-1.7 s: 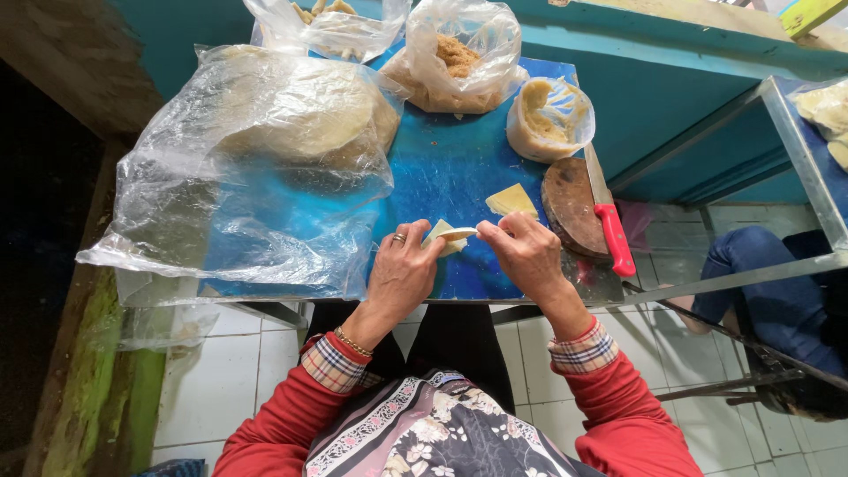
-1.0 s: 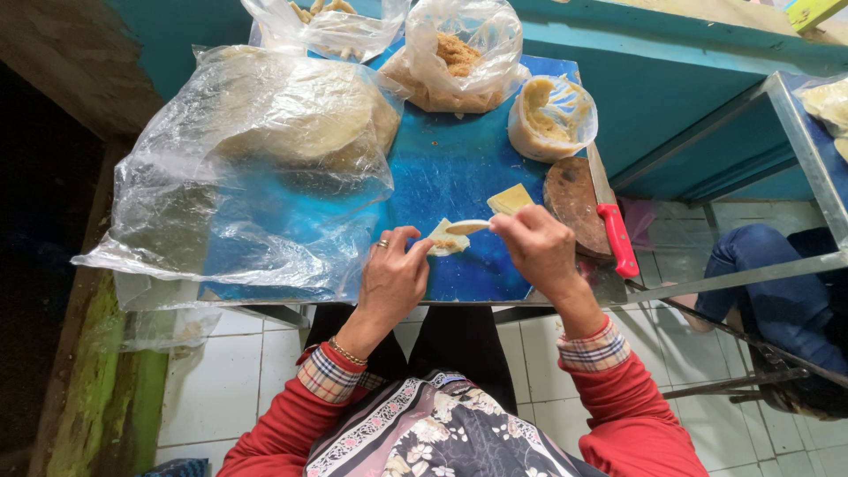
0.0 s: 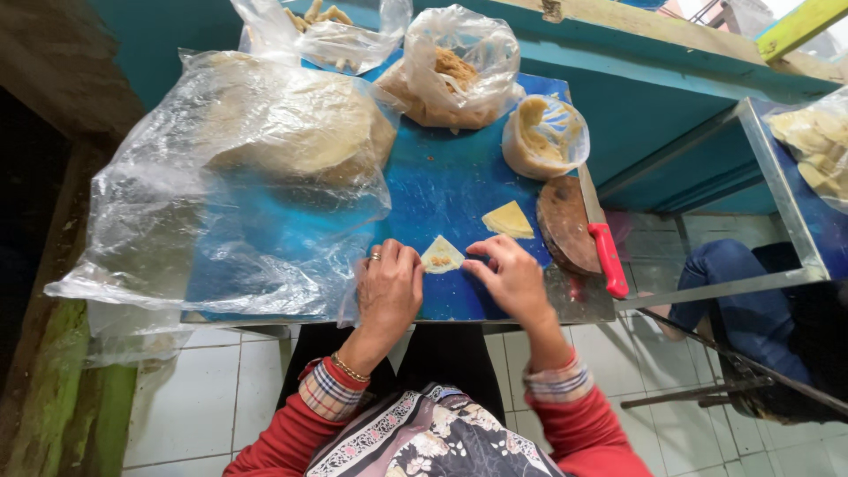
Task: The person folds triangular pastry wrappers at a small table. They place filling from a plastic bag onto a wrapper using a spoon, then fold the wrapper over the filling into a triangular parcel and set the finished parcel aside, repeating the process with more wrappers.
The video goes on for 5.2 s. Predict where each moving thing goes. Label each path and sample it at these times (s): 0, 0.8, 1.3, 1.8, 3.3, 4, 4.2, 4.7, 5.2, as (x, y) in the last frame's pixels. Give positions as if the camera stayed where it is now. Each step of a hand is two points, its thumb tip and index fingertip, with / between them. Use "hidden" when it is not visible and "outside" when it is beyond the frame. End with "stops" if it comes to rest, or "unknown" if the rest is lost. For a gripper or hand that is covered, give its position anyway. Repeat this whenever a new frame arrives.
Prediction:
left hand: (422, 267)/(417, 265) (422, 270)/(415, 267) (427, 258)/(417, 254) (437, 258)/(429, 248) (434, 257)/(431, 257) (429, 249)/(428, 237) (434, 257)/(432, 253) (435, 251)/(431, 254) (438, 249)/(432, 252)
right hand: (466, 260)/(471, 255) (451, 265)/(449, 254) (446, 268)/(443, 259) (447, 268)/(445, 260) (441, 261)/(448, 257) (439, 264)/(441, 257) (441, 256)/(443, 251) (446, 256)/(447, 244) (449, 251)/(447, 242)

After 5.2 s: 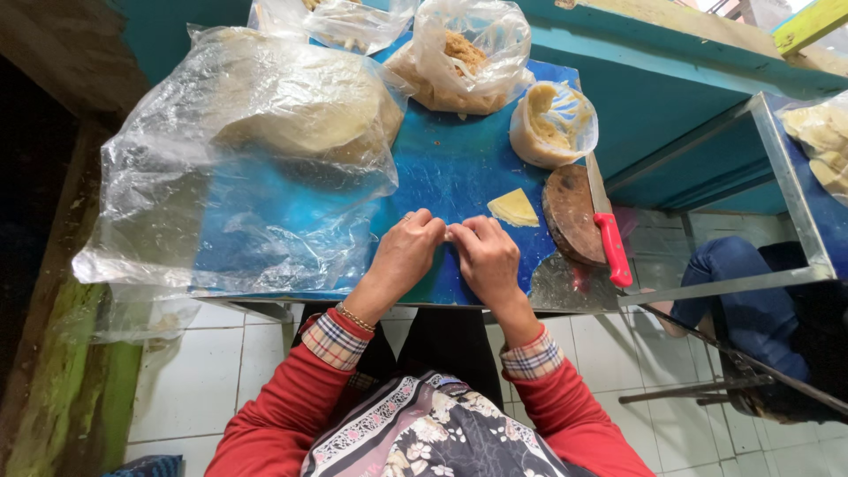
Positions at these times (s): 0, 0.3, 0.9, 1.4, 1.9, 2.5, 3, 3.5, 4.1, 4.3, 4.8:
stack of triangular pastry wrappers: (513, 208) (513, 208) (513, 208) (513, 208) (487, 197) (449, 224) (455, 226) (440, 222) (420, 204) (433, 207) (453, 225)
left hand: (442, 235)/(436, 237) (429, 220)/(435, 206) (428, 234)/(437, 223) (435, 240)/(443, 229) (463, 223)/(465, 209) (449, 231)/(453, 218) (455, 237)/(457, 225) (427, 231)/(429, 225) (412, 209)/(413, 204) (430, 213)/(433, 207) (439, 224)/(442, 222)
right hand: (453, 237)/(452, 227) (440, 254)/(449, 225) (426, 27)/(417, 18) (505, 184)/(508, 167) (499, 206)/(499, 201) (460, 239)/(463, 228) (465, 245)/(471, 230) (493, 212)/(480, 209) (467, 240)/(456, 222) (471, 224)/(476, 210) (478, 221)/(468, 216)

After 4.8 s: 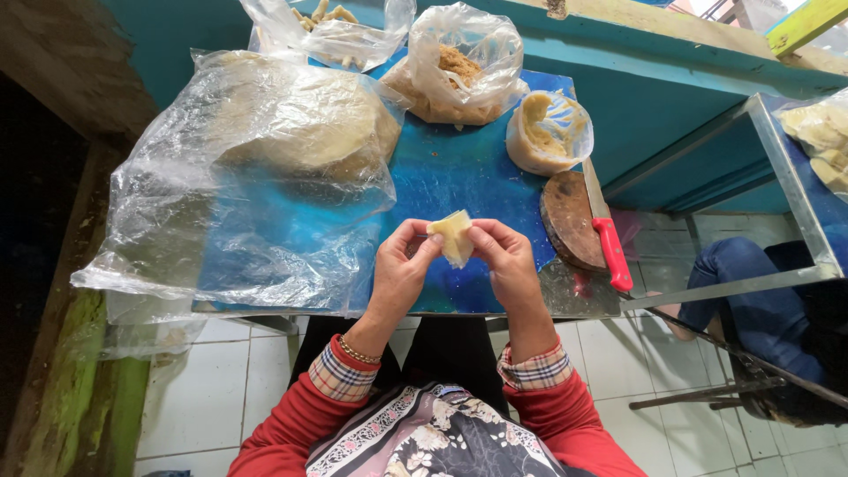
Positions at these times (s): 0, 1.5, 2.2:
stack of triangular pastry wrappers: (452, 236) (452, 252) (439, 259)
left hand: (439, 235)/(442, 233) (447, 256)/(446, 248) (430, 256)/(428, 254)
right hand: (478, 231)/(468, 226) (463, 263)/(458, 249) (485, 248)/(478, 239)

